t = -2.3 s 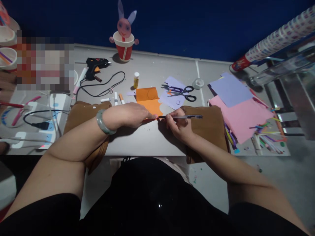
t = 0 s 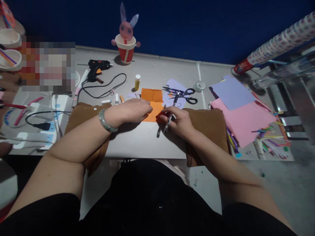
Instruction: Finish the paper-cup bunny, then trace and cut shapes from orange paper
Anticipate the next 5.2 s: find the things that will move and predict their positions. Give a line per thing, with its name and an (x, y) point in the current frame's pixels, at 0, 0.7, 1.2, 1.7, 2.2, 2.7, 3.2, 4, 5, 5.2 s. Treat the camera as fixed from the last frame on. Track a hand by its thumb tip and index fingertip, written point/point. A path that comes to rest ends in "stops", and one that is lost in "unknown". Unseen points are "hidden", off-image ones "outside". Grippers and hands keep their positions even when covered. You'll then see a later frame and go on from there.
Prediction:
black and clear pen: (170, 116) (170, 119) (180, 116) (175, 116) (174, 116) (174, 116) (174, 116) (174, 116) (193, 142) (179, 146)
left hand: (146, 113)/(145, 116) (144, 114)/(144, 119) (144, 114)/(144, 118) (144, 114)/(144, 118) (144, 114)/(143, 118) (144, 114)/(144, 118) (144, 114)/(145, 118) (154, 122)/(157, 123) (155, 121)/(160, 120) (156, 122)/(160, 120)
right hand: (161, 116)/(161, 115) (159, 120)/(159, 117) (166, 119)/(173, 115) (160, 121)/(170, 115) (158, 122)/(169, 116) (159, 122)/(169, 116) (158, 122)/(168, 117) (158, 125)/(168, 117) (178, 137)/(175, 131) (168, 138)/(162, 139)

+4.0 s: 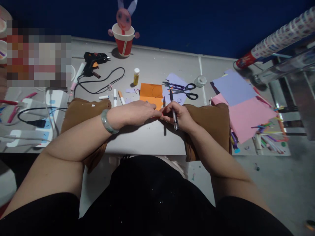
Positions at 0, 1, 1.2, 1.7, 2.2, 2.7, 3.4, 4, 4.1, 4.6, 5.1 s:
black and clear pen: (174, 112) (194, 139) (179, 142) (167, 135) (166, 135) (183, 139) (171, 117) (172, 117) (174, 121) (197, 138) (169, 138)
right hand: (158, 121)/(168, 113) (179, 133)/(175, 127) (168, 135)/(161, 136) (162, 127)/(158, 129) (162, 128)/(159, 131) (171, 132)/(164, 131) (160, 118)/(165, 117) (161, 118)/(164, 116) (165, 116)/(166, 112) (185, 131)/(180, 122) (161, 128)/(157, 129)

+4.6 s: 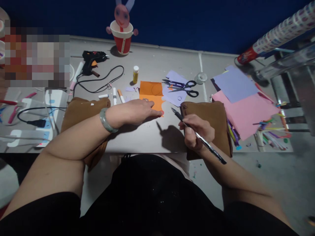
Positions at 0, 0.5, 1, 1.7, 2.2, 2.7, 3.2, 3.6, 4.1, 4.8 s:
black and clear pen: (198, 135) (170, 136) (166, 134) (172, 135) (178, 131) (184, 126) (190, 110) (184, 95) (170, 88) (180, 91)
right hand: (186, 128)/(180, 119) (162, 126)/(157, 128) (160, 124)/(158, 126) (164, 126)/(160, 129) (167, 125)/(164, 126) (170, 120)/(167, 120) (172, 111)/(172, 113) (166, 101)/(171, 104) (155, 100)/(162, 102) (164, 99)/(170, 101)

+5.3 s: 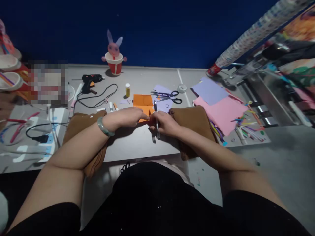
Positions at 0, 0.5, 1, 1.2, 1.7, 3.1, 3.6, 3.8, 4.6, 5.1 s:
orange paper sheet: (144, 107) (144, 110) (144, 111) (146, 112) (151, 107) (155, 99) (158, 83) (156, 82) (142, 79) (139, 76)
black and clear pen: (157, 120) (165, 87) (167, 79) (169, 87) (175, 85) (171, 87) stops
small red cap: (150, 119) (155, 101) (159, 84) stops
left hand: (143, 122)/(147, 122) (133, 107)/(133, 101) (135, 107)/(134, 102) (134, 107)/(135, 106) (140, 102)/(138, 100) (150, 93)/(146, 92) (155, 94)/(150, 93) (149, 91)/(145, 86) (144, 87)/(140, 82) (141, 84)/(137, 79)
right hand: (151, 126)/(152, 123) (162, 93)/(160, 89) (166, 85)/(163, 77) (171, 89)/(167, 84) (176, 89)/(174, 84) (156, 92)/(157, 94) (165, 76)/(165, 80) (164, 81)/(164, 81) (178, 99)/(175, 95) (185, 101)/(185, 100)

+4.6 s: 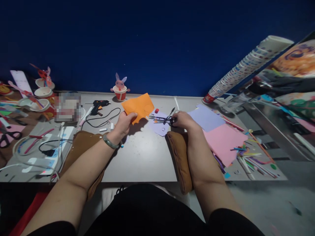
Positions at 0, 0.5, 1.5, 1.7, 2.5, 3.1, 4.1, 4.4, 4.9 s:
orange paper sheet: (138, 108) (136, 105) (128, 98) (133, 102) (140, 109) stops
black-handled scissors: (167, 121) (170, 123) (147, 128) stops
left hand: (139, 114)/(137, 109) (137, 112)/(135, 107) (128, 105)/(125, 99) (134, 109)/(131, 102) (140, 115)/(139, 114) (140, 115)/(138, 113) (140, 113)/(139, 111) stops
right hand: (174, 123)/(172, 119) (179, 126)/(179, 125) (146, 136)/(148, 136) (147, 134)/(148, 135) (149, 130)/(149, 136) stops

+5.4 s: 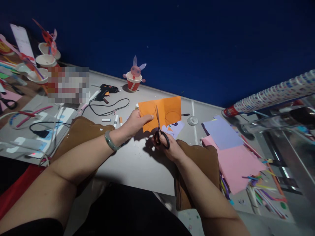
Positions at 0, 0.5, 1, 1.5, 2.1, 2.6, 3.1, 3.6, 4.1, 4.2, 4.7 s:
orange paper sheet: (158, 112) (156, 113) (158, 117) (158, 118) (156, 118) (154, 119) (148, 114) (141, 101) (151, 112) (154, 115) (159, 129)
black-handled scissors: (159, 130) (160, 131) (161, 131) (162, 130) (162, 130) (161, 130) (165, 127) (152, 131) (169, 124) (171, 125) (177, 122)
left hand: (155, 117)/(156, 116) (154, 117)/(157, 116) (157, 121)/(159, 120) (157, 122)/(158, 122) (156, 122)/(159, 120) (156, 122)/(157, 120) (155, 118)/(154, 118) (148, 107)/(145, 106) (156, 118)/(153, 117) (158, 122)/(154, 121) (163, 126)/(155, 133)
right hand: (158, 133)/(157, 142) (158, 134)/(157, 142) (159, 132)/(157, 141) (159, 133)/(158, 141) (158, 133)/(159, 140) (156, 133)/(158, 140) (161, 129)/(161, 137) (149, 137)/(153, 136) (161, 128)/(164, 131) (161, 129)/(166, 132) (166, 127)/(169, 132)

